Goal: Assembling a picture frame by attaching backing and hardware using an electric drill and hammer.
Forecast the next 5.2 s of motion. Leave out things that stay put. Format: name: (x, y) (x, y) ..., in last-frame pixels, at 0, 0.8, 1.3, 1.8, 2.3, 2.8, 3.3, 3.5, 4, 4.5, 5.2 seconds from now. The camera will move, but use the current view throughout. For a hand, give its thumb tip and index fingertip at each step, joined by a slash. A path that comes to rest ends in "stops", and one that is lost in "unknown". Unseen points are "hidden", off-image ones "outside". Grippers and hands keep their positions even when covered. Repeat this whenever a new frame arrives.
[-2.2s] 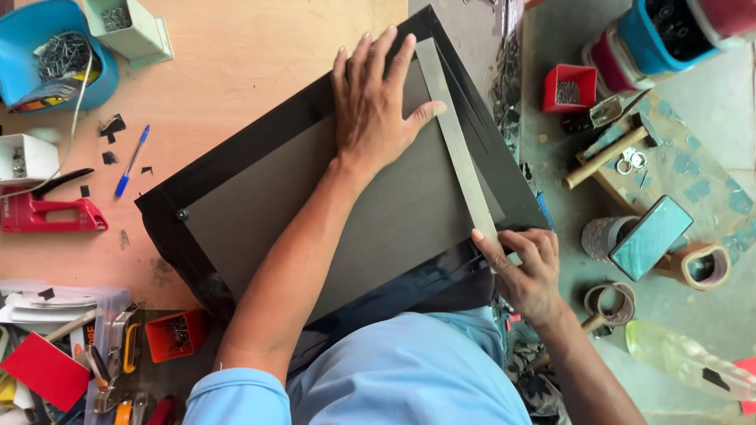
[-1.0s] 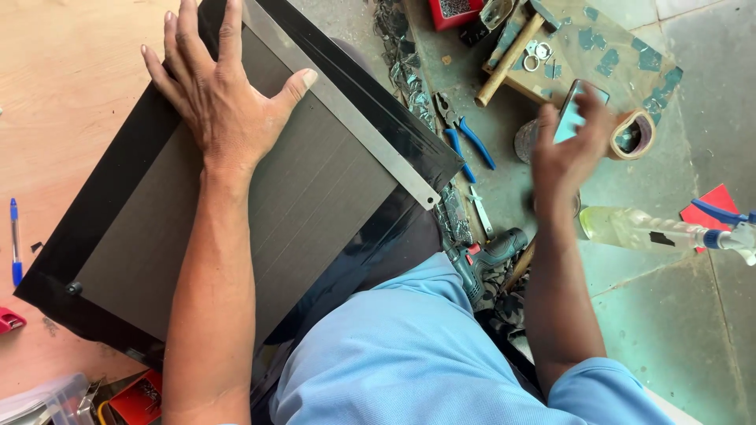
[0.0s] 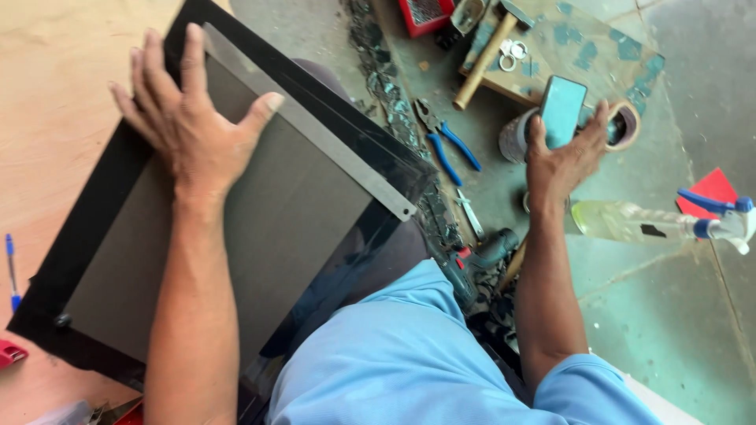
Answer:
black picture frame with grey backing: (224, 207) (223, 213) (226, 216) (226, 214) (227, 214) (238, 223) (218, 223) (217, 223) (218, 221) stops
left hand: (277, 105)/(193, 29) (278, 101)/(196, 36) (279, 104)/(201, 38) (279, 105)/(204, 39) (282, 105)/(205, 41) (276, 105)/(192, 49) (277, 101)/(184, 48) (278, 100)/(183, 47) (275, 98)/(184, 49) (273, 98)/(187, 52) (270, 103)/(180, 59)
right hand: (530, 127)/(602, 105) (531, 132)/(582, 128) (536, 134)/(589, 115) (531, 136)/(585, 116) (528, 133)/(581, 113) (481, 127)/(499, 102) (390, 223)/(372, 195) (391, 221)/(372, 193) (402, 216)/(381, 198) (401, 217)/(380, 201) (411, 198)/(389, 193)

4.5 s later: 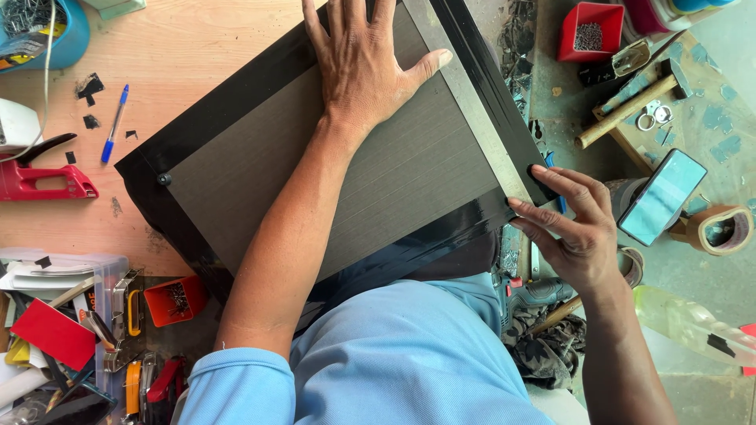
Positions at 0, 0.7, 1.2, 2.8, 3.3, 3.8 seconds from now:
black picture frame with grey backing: (331, 151) (335, 150) (342, 152) (326, 141) (323, 131) (321, 129)
steel ruler: (463, 92) (473, 103) (470, 105) (458, 95) (430, 79) (426, 78)
thin steel nail: (666, 136) (666, 136) (666, 136) hidden hidden (438, 58)
left hand: (441, 58)/outside (435, 61)/outside (437, 66)/outside (436, 83)/(378, 6) (427, 85)/(367, 2) (421, 84)/(368, 6)
right hand: (513, 227)/(510, 203) (531, 213)/(515, 199) (520, 211)/(510, 198) (653, 122)/(688, 115) (612, 94)/(611, 85) (478, 92)/(492, 93)

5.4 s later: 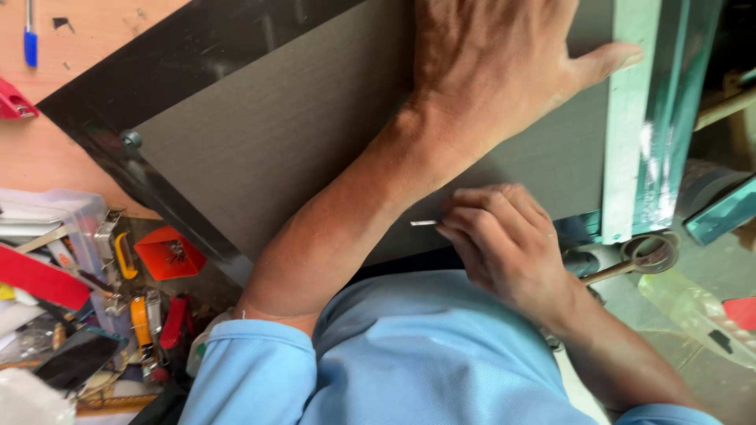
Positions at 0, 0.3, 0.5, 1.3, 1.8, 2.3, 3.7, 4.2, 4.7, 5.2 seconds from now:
black picture frame with grey backing: hidden hidden (387, 125) (400, 127) (404, 123) (410, 124) (412, 125) (411, 122) (409, 122) (414, 119)
steel ruler: hidden hidden (726, 76) outside outside outside outside outside outside hidden
thin steel nail: (425, 222) (486, 229) (526, 209) (681, 134) (650, 114) (639, 112) (642, 114) (637, 120) (660, 115) (626, 147)
right hand: (442, 225)/(452, 216) (487, 238)/(500, 219) (577, 205)/(582, 190) (674, 145)/(711, 136) (642, 131)/(657, 131) (626, 135)/(642, 132) (632, 134)/(645, 134) (633, 135)/(648, 135) (643, 137)/(652, 140) (635, 153)/(646, 154)

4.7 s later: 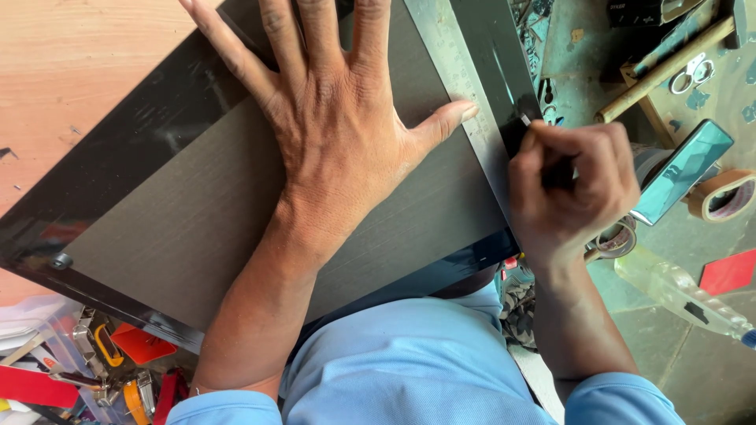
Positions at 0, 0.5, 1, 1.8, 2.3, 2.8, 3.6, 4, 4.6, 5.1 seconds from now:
black picture frame with grey backing: (295, 183) (299, 179) (269, 198) (259, 190) (313, 164) (342, 211) (342, 211) (339, 191) (326, 189) (331, 197)
steel ruler: (474, 109) hidden (579, 107) (648, 150) stops
thin steel nail: (527, 122) (494, 173) hidden hidden hidden hidden outside stops
metal ring hanger with triangular plate: (683, 80) (683, 80) (683, 80) (683, 80) hidden hidden (636, 134) (611, 113) (589, 85) (580, 90)
left hand: (458, 109)/outside (468, 124)/outside (520, 269)/(582, 166) (527, 267)/(579, 180) (525, 235)/(589, 175) (487, 39)/outside outside (557, 57)/(590, 18) (550, 76)/(589, 9) (543, 76)/(580, 15)
right hand: (530, 137)/(537, 139) (518, 162)/(523, 165) (565, 136)/(574, 125) (755, 72)/(735, 80) unknown

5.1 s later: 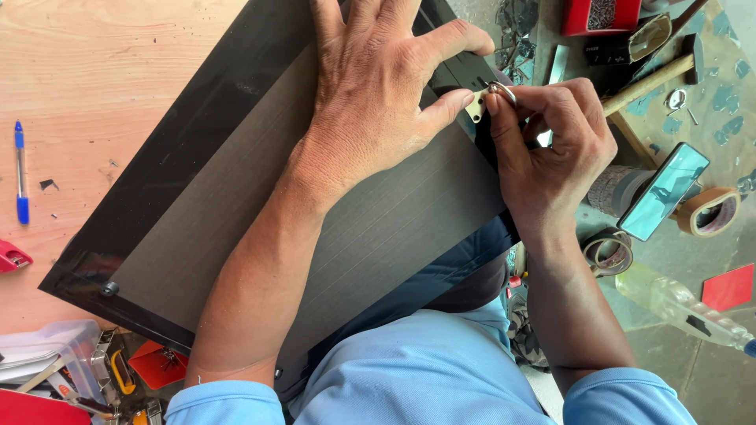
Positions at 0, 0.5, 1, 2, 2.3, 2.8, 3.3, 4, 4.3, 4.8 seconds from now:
black picture frame with grey backing: (301, 207) (317, 201) (311, 190) (302, 206) (290, 203) (285, 204) (288, 193) (290, 186) (293, 184) (285, 206)
thin steel nail: (692, 117) (692, 117) (686, 106) (572, 109) (495, 110) (463, 109) (462, 100) (459, 112) (468, 115) (467, 123)
metal ring hanger with triangular plate: (488, 99) (494, 89) (481, 86) (484, 88) (480, 88) (473, 85) (474, 79) (465, 72) (475, 75) (474, 86)
wooden-handled hammer: (647, 84) (647, 84) (647, 84) (647, 84) (647, 84) (647, 84) (647, 84) (647, 84) (647, 84) (648, 102)
left hand: (464, 92)/(478, 43) (473, 96)/(482, 44) (474, 88)/(494, 59) (458, 90)/(489, 80) (462, 91)/(480, 79) (459, 91)/(471, 71) (444, 111)/(448, 97) (443, 111)/(441, 107) (450, 119)/(452, 108) (453, 113)/(448, 117)
right hand: (493, 96)/(505, 101) (571, 77)/(580, 69) (697, 111)/(708, 109) (694, 131)/(691, 133) (504, 116)/(512, 104) (477, 112)/(479, 109) (467, 116)/(469, 100) (478, 225)/(479, 207) (539, 164)/(548, 161) (629, 107)/(637, 102)

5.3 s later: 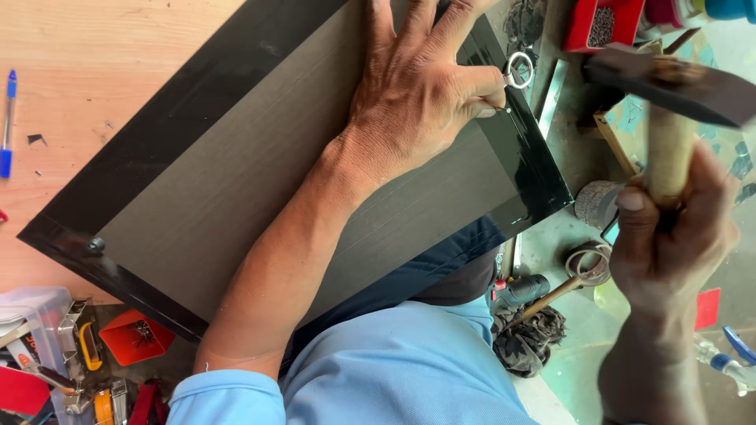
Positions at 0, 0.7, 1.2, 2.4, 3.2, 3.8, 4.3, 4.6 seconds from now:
thin steel nail: (504, 109) (486, 116) (502, 98) (495, 116) (498, 122) hidden hidden hidden
metal ring hanger with triangular plate: (514, 77) (496, 79) (512, 61) (520, 94) (519, 94) (499, 96) (500, 99) (509, 104)
wooden-handled hammer: (669, 148) (581, 156) (718, 108) (693, 82) stops
left hand: (484, 95)/(479, 108) (477, 105)/(474, 108) (492, 92)/(483, 99) (500, 89)/(511, 89) (496, 104)/(508, 94) (470, 101)/(494, 93) (476, 111)/(492, 103) (489, 114)/(509, 106)
right hand: (631, 180)/(680, 158) (622, 194)/(619, 166) (676, 143)/(718, 117) (498, 123)/(510, 121) (501, 125)/(512, 125) (710, 110)/(708, 104) (664, 92)/(658, 83) (630, 30)/(626, 18)

